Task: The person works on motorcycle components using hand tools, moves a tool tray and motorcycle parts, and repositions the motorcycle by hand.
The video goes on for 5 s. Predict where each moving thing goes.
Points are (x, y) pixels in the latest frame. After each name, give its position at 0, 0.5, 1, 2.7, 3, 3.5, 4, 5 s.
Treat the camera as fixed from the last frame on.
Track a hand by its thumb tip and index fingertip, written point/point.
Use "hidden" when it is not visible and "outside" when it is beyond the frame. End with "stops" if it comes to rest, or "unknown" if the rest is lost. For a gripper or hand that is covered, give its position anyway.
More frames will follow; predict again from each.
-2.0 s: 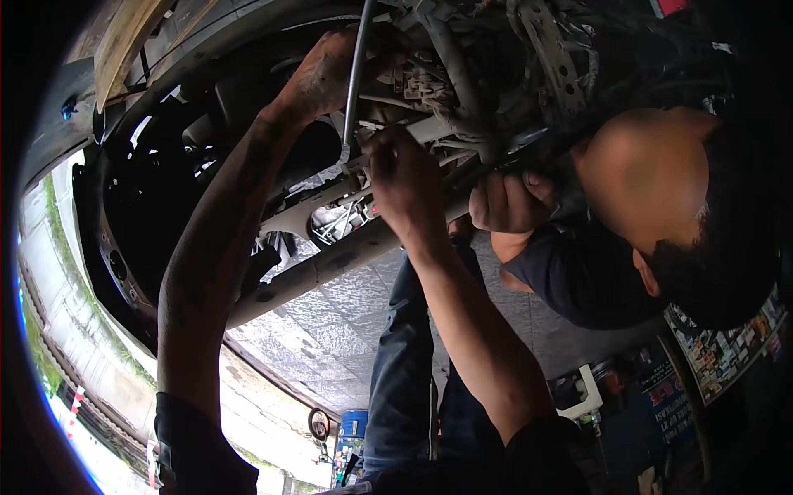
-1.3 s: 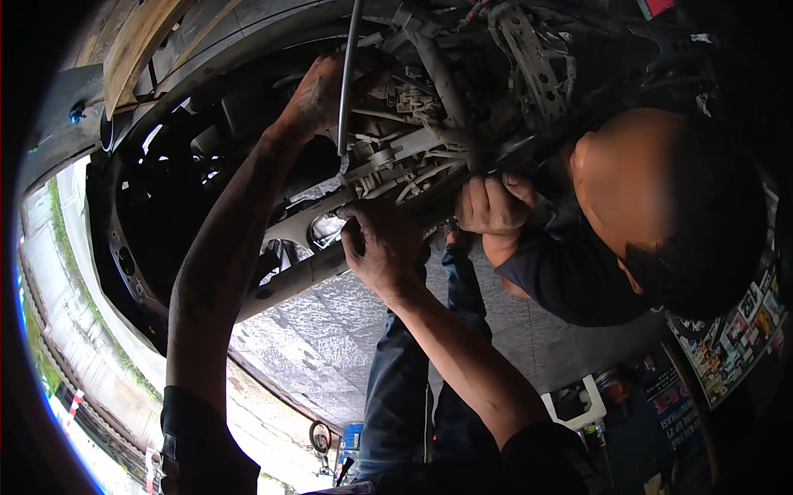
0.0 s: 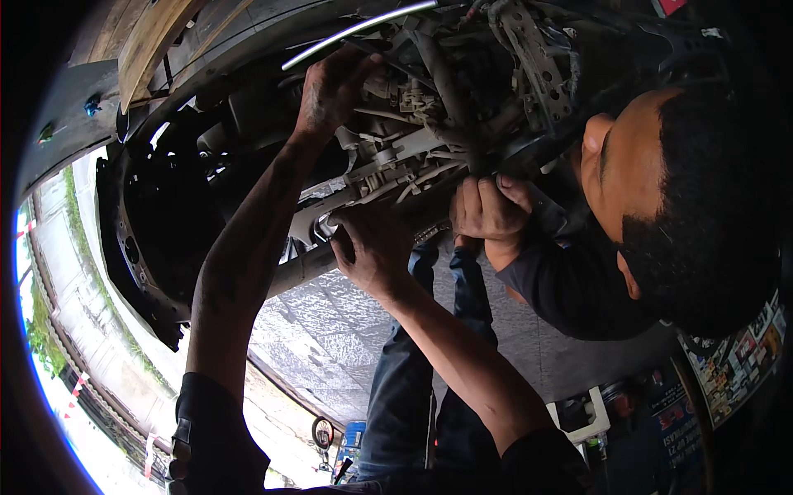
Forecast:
metal T-handle socket wrench: (369, 28) (335, 25) (366, 71) (367, 51) (343, 61) (358, 72) (344, 30) (348, 66)
left hand: (381, 59)/(379, 62) (384, 60)/(376, 46) (404, 56)/(389, 56) (400, 64)/(396, 51) (398, 73)/(393, 63) (411, 76)/(398, 59) (407, 75)/(398, 60) (405, 78)/(398, 69)
right hand: (339, 233)/(338, 215) (346, 35)/outside (393, 22)/outside (391, 15)/(393, 12) (346, 67)/(371, 55) (328, 46)/(343, 30) (344, 30)/(338, 8) (362, 70)/(354, 53)

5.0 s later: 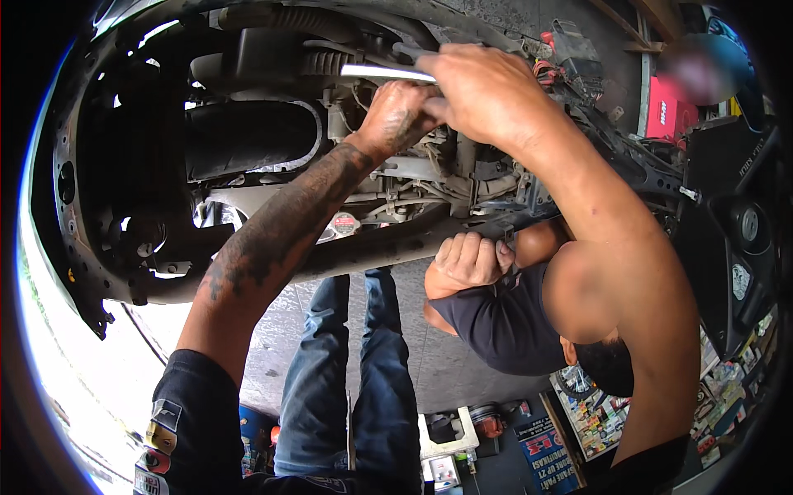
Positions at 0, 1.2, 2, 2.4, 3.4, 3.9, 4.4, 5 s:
metal T-handle socket wrench: (411, 75) (442, 77) (55, 200) (169, 352) (176, 332) (213, 303) (225, 291) (190, 281)
left hand: (449, 114)/(445, 100) (459, 128)/(471, 112) (72, 197)/(119, 141) (108, 340)/(161, 357) (187, 305)/(210, 321) (186, 296)/(206, 305) (200, 293)/(210, 283) (197, 274)/(199, 260)
right hand: (437, 96)/(434, 73) (498, 131)/(481, 143) (523, 163)/(512, 148) (496, 158)/(490, 154) (469, 146)/(467, 135) (471, 141)/(466, 137) (478, 138)/(471, 129) (546, 171)/(527, 191)

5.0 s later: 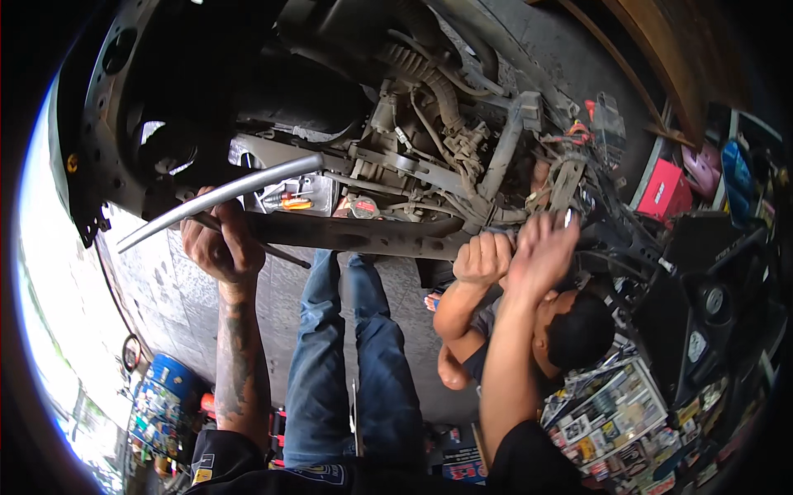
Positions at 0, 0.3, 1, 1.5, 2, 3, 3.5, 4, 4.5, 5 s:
metal T-handle socket wrench: (217, 210) (204, 229) (238, 236) (228, 278) (258, 185) (259, 179) hidden hidden hidden hidden
left hand: (228, 205)/(233, 193) (207, 195)/(209, 178) (207, 223)/(177, 195) (204, 272)/(216, 272) (257, 183)/(254, 187) (273, 177)/(276, 183) (286, 245)/(288, 236) (252, 243)/(256, 238) (263, 284)/(257, 277) (284, 342)/(279, 333)
right hand: (567, 215)/(547, 228) (398, 302)/(390, 313) (408, 265)/(403, 268) (346, 270)/(344, 269) (360, 272)/(353, 273) (373, 278)/(366, 280) (368, 288)/(365, 293) (357, 348)/(355, 348) (306, 360)/(306, 358) (268, 374)/(265, 367)

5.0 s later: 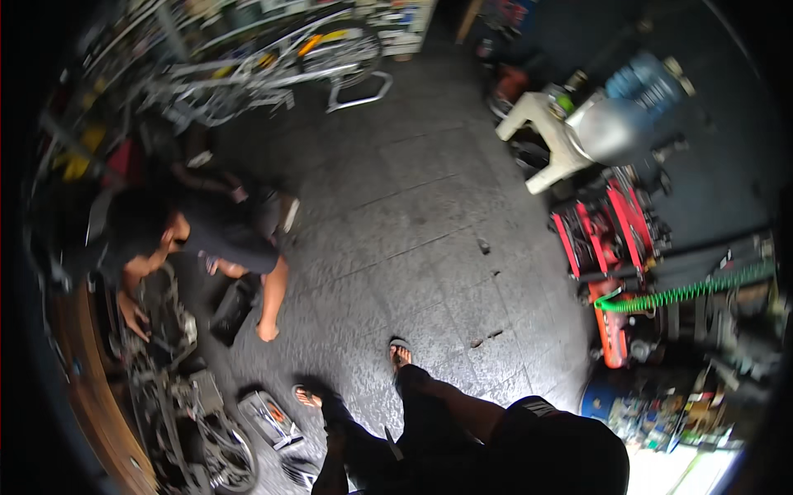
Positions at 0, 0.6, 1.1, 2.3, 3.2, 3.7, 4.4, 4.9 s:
small metal hex key: hidden hidden hidden hidden (429, 419) (251, 445) hidden hidden
left hand: (345, 409)/(347, 412) (433, 324)/(430, 328) (481, 282)/(476, 287) (539, 311)/(535, 313) (409, 425)/(401, 420) (381, 485)/(383, 479) (160, 487)/(153, 486) (176, 492)/(169, 493)
right hand: (416, 402)/(422, 400) (457, 379)/(455, 383) (582, 284)/(580, 286) (605, 234)/(603, 237) (418, 420)/(409, 414) (240, 442)/(249, 443) (171, 399)/(176, 397) (181, 383)/(183, 380)

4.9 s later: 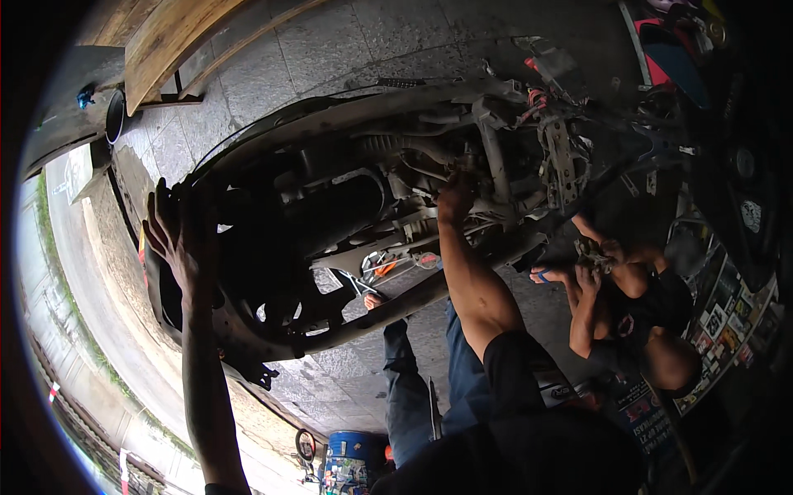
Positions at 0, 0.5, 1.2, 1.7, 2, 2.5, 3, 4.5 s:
small metal hex key: hidden hidden hidden hidden hidden (480, 148) (483, 150) (448, 182)
left hand: (204, 220)/(180, 192) (204, 223)/(182, 201) (211, 218)/(189, 192) (208, 221)/(186, 196) (208, 216)/(185, 190) (200, 212)/(187, 187) (204, 212)/(191, 189) (447, 172)/(448, 163)
right hand: (455, 177)/(455, 174) (456, 173)/(455, 175) (450, 167)/(452, 171) (450, 182)/(455, 166) (456, 179)/(457, 168) (473, 156)/(469, 162) (476, 155)/(471, 160) (464, 174)/(454, 151)

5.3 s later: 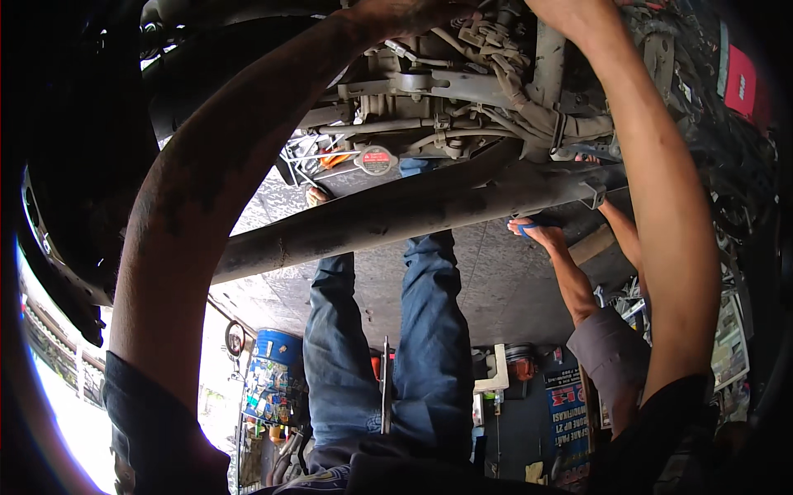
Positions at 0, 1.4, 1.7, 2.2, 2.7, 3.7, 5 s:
left hand: (465, 14)/(470, 3) outside (492, 2)/outside (482, 8)/(480, 0) (480, 1)/outside (462, 8)/outside outside
right hand: outside outside outside/(519, 0) (526, 6)/outside outside (508, 3)/outside outside

